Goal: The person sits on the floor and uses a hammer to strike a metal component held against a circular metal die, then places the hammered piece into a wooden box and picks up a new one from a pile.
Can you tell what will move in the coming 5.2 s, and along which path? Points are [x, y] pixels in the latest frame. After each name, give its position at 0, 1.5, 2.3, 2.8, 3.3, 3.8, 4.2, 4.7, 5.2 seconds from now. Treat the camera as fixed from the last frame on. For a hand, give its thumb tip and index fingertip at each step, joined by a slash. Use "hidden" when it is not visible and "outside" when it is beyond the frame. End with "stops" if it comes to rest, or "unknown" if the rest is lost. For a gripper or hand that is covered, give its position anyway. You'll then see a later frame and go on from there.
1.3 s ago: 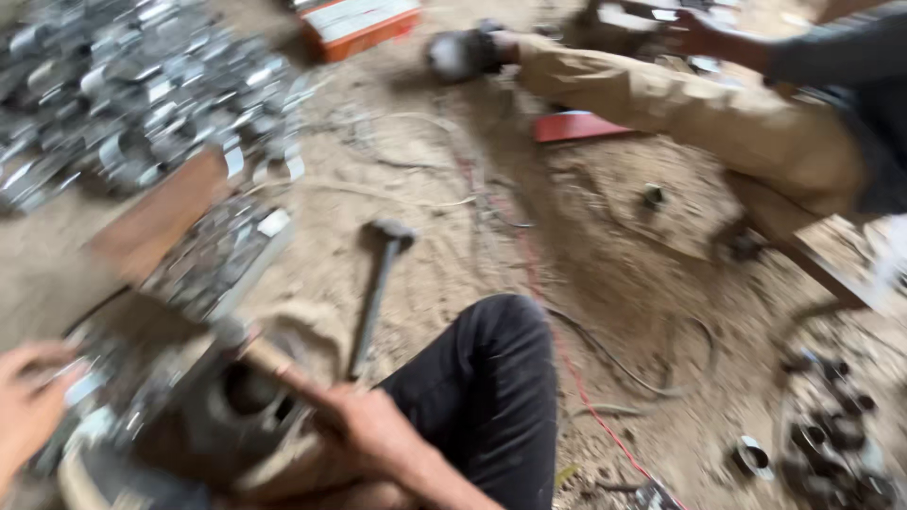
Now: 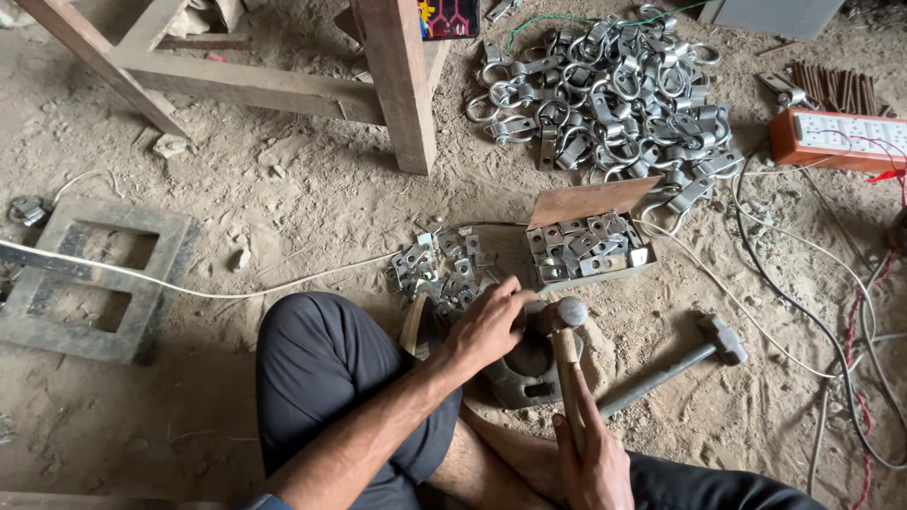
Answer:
wooden-handled ball-peen hammer: [570, 366] [547, 334] [558, 359] [569, 363] stops
small metal plate with hole: [534, 306] [515, 312] [518, 300] [524, 307] stops
left hand: [516, 330]/[525, 296] [451, 259]/[462, 227] [508, 331]/[509, 295] [515, 331]/[512, 288] [520, 327]/[513, 289] [518, 326]/[510, 291] stops
right hand: [557, 416]/[579, 362] [547, 381]/[557, 333] [559, 413]/[572, 357] [563, 416]/[582, 365] stops

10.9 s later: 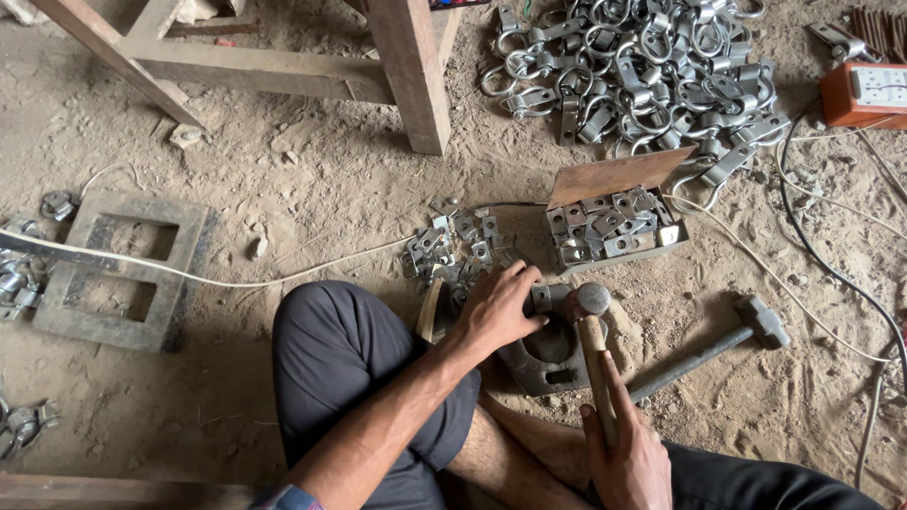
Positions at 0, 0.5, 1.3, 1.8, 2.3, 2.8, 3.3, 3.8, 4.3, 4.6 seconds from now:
wooden-handled ball-peen hammer: [594, 351] [601, 351] [597, 349] [605, 349] [618, 336] [574, 324] [572, 332] [592, 340] [603, 356] [602, 355]
left hand: [543, 323]/[536, 275] [552, 326]/[546, 281] [545, 319]/[535, 269] [546, 320]/[536, 267] [511, 274]/[512, 253] [497, 257]/[510, 241] [547, 306]/[534, 275] [544, 305]/[532, 281] [540, 314]/[549, 279] [552, 305]/[549, 280]
right hand: [583, 406]/[611, 351] [586, 409]/[616, 349] [586, 412]/[617, 351] [596, 407]/[618, 350] [604, 393]/[628, 340] [568, 376]/[580, 320] [571, 387]/[584, 324] [593, 399]/[610, 339] [600, 419]/[617, 354] [598, 418]/[617, 353]

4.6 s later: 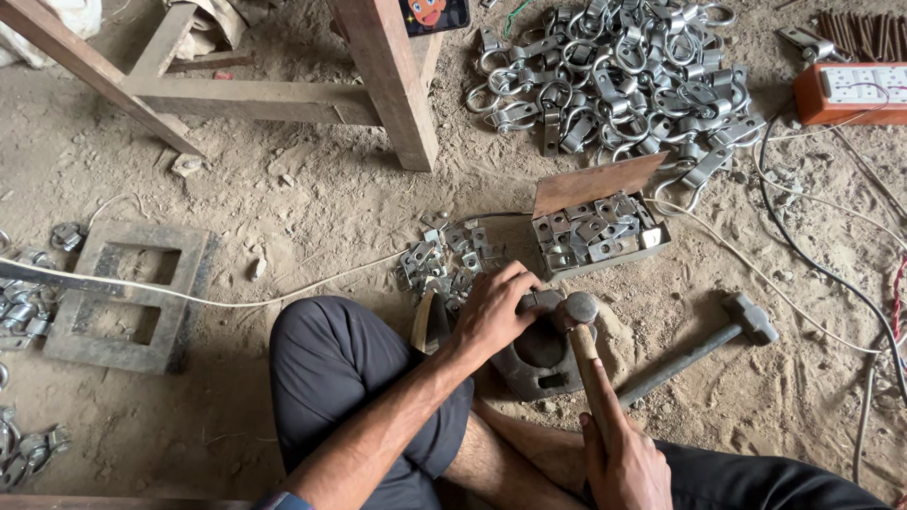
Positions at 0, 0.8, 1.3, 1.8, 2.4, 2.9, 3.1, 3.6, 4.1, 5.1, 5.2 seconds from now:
wooden-handled ball-peen hammer: [587, 358] [587, 358] [586, 359] [585, 359] [594, 356] [565, 336] [564, 347] [566, 344] [605, 344] [603, 325] [578, 334]
left hand: [539, 312]/[535, 288] [535, 320]/[533, 275] [536, 320]/[538, 276] [541, 318]/[545, 278] [526, 316]/[529, 270] [493, 278]/[503, 245] [532, 312]/[536, 273] [549, 322]/[545, 294] [549, 325]/[547, 289] [490, 261]/[491, 231] [488, 264]/[493, 231]
right hand: [585, 421]/[601, 356] [585, 419]/[601, 355] [584, 420]/[601, 354] [585, 418]/[602, 356] [593, 415]/[607, 358] [563, 389]/[571, 331] [561, 389]/[567, 330] [567, 397]/[575, 340] [595, 399]/[614, 346] [592, 381]/[615, 330] [573, 382]/[587, 325]

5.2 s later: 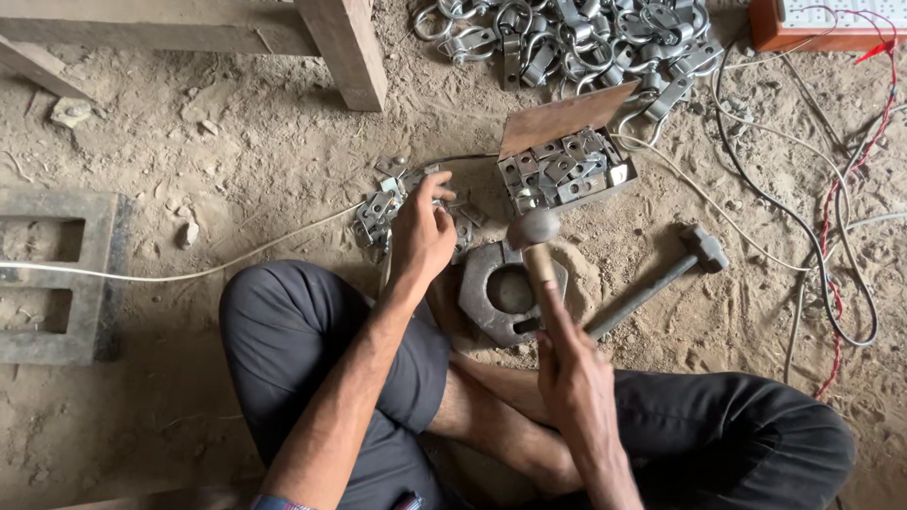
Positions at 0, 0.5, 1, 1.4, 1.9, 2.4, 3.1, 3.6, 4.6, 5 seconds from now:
wooden-handled ball-peen hammer: [546, 283] [533, 287] [536, 296] [571, 304] [562, 264] [542, 294] [570, 310] [576, 313] [564, 311] [562, 313]
small metal plate with hole: [510, 252] [500, 248] [495, 251] [511, 247] [510, 246] [504, 249] [532, 191] hidden hidden hidden
left hand: [440, 214]/[444, 177] [507, 265]/[504, 231] [510, 272]/[504, 238] [503, 260]/[509, 228] [459, 217]/[470, 190] [501, 269]/[503, 242] [526, 204]/[539, 182] [546, 199]/[557, 203] [426, 210]/[424, 192] [429, 217]/[424, 203]
right hand: [542, 332]/[555, 274] [533, 342]/[545, 281] [536, 350]/[548, 295] [560, 356]/[585, 305] [556, 326]/[572, 276] [541, 345]/[551, 289] [565, 374]/[582, 313] [571, 376]/[588, 314] [558, 371]/[576, 313] [554, 375]/[574, 318]

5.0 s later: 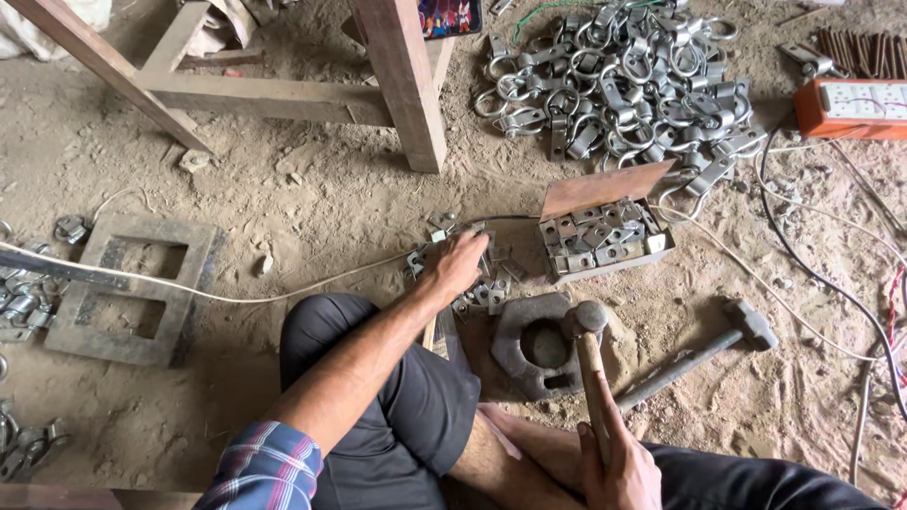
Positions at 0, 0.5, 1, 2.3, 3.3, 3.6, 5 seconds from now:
wooden-handled ball-peen hammer: [592, 366] [590, 367] [587, 358] [550, 335] [565, 346] [579, 352] [591, 363]
small metal plate with hole: hidden [519, 276] [541, 296] [527, 307] [533, 288] [529, 299] [536, 298]
left hand: [477, 267]/[474, 254] [520, 281]/[519, 275] [540, 300]/[547, 274] [482, 265]/[500, 240] [522, 304]/[533, 288] [532, 302]/[528, 286] [541, 319]/[531, 285]
right hand: [582, 426]/[605, 372] [579, 425]/[602, 367] [579, 415]/[598, 360] [552, 389]/[560, 333] [564, 396]/[575, 341] [577, 406]/[594, 355] [587, 420]/[603, 365]

